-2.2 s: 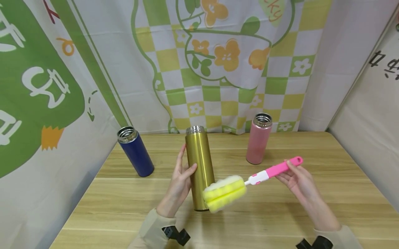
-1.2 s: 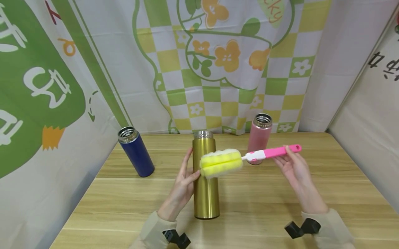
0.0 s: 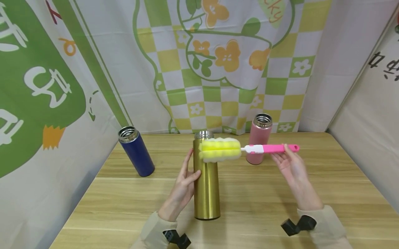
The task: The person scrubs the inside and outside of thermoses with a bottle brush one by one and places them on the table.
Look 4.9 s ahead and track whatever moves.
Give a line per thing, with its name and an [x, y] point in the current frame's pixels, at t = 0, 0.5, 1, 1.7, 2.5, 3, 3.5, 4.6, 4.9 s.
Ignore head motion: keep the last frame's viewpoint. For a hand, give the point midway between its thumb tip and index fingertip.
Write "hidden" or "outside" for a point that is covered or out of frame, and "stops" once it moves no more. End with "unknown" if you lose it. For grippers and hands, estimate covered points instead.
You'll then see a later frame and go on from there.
gold thermos: [206, 176] [203, 176] [200, 167] [200, 168] [202, 171] [201, 172] [201, 172] [207, 178] [207, 178]
yellow sponge bottle brush with pink handle: [248, 149] [246, 159] [246, 171] [247, 185] [260, 173] [260, 171] [261, 170] [251, 141] [249, 143]
left hand: [191, 159] [186, 157] [183, 154] [184, 154] [187, 157] [186, 157] [185, 158] [191, 163] [190, 162]
right hand: [275, 144] [273, 152] [273, 159] [273, 164] [287, 158] [288, 157] [289, 156] [278, 138] [276, 139]

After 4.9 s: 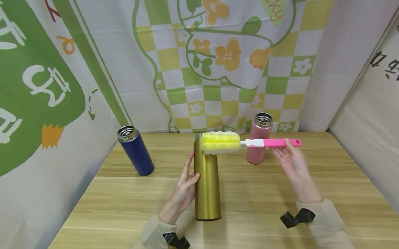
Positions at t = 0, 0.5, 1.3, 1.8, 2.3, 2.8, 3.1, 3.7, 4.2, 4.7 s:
gold thermos: [207, 178] [202, 173] [199, 166] [198, 166] [201, 169] [204, 173] [205, 175] [207, 177] [207, 175] [204, 174]
yellow sponge bottle brush with pink handle: [249, 142] [246, 156] [246, 175] [247, 180] [246, 174] [246, 160] [246, 153] [248, 139] [248, 141] [244, 155]
left hand: [190, 162] [185, 157] [182, 153] [182, 153] [185, 155] [188, 158] [189, 159] [191, 161] [191, 159] [187, 156]
right hand: [276, 139] [272, 149] [272, 160] [272, 161] [272, 157] [272, 149] [273, 145] [274, 138] [273, 139] [270, 147]

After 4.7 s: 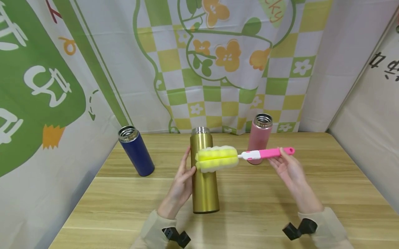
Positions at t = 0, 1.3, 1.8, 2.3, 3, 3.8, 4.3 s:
yellow sponge bottle brush with pink handle: [244, 156] [248, 177] [256, 169] [258, 168] [261, 167] [256, 152] [251, 142]
left hand: [187, 156] [181, 154] [185, 158] [185, 159] [186, 161] [189, 166] [194, 167]
right hand: [270, 148] [273, 158] [282, 157] unknown

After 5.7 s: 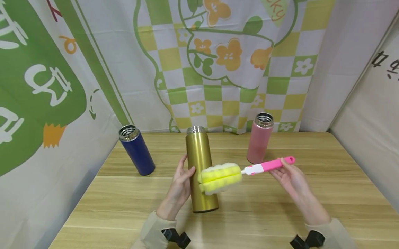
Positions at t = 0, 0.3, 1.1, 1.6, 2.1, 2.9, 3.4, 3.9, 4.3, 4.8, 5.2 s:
gold thermos: [200, 168] [199, 168] [201, 172] [206, 179] [207, 180] [202, 171] [199, 170] [198, 170] [201, 173] [204, 173] [204, 175]
yellow sponge bottle brush with pink handle: [246, 172] [247, 180] [247, 168] [250, 149] [250, 145] [246, 170] [246, 178] [250, 182] [259, 171] [263, 168] [261, 164]
left hand: [186, 159] [185, 158] [189, 162] [194, 167] [194, 167] [188, 162] [186, 160] [185, 160] [188, 162] stops
right hand: [271, 158] [271, 163] [272, 155] [275, 143] [275, 142] [270, 158] [270, 161] [273, 162] [282, 159] [287, 158] [286, 155]

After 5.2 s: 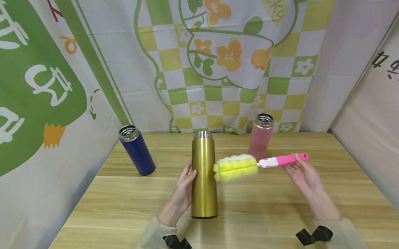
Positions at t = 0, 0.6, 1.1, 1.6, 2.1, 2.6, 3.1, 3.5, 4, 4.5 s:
gold thermos: [204, 175] [208, 178] [206, 174] [200, 168] [198, 166] [200, 168] [202, 171] [205, 174] [206, 175] [203, 173]
yellow sponge bottle brush with pink handle: [261, 164] [255, 143] [250, 148] [247, 163] [247, 178] [247, 175] [246, 162] [246, 149] [247, 143] [242, 156]
left hand: [190, 163] [194, 165] [192, 162] [188, 157] [185, 155] [187, 157] [189, 160] [191, 162] [193, 163] [189, 159]
right hand: [286, 155] [280, 140] [276, 142] [272, 150] [270, 159] [268, 157] [268, 150] [270, 143] [270, 141] [265, 150]

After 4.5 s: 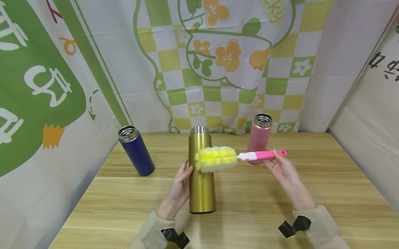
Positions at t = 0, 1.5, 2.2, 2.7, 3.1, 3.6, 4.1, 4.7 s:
gold thermos: [202, 173] [189, 157] [189, 158] [190, 156] [188, 156] stops
yellow sponge bottle brush with pink handle: [241, 156] [255, 182] [253, 179] [245, 180] [242, 180] [250, 178] [253, 175] [237, 181]
left hand: [188, 159] [173, 150] [172, 150] stops
right hand: [264, 150] [278, 161] [275, 158] [267, 157] [264, 157] [272, 156] [273, 156] [259, 159]

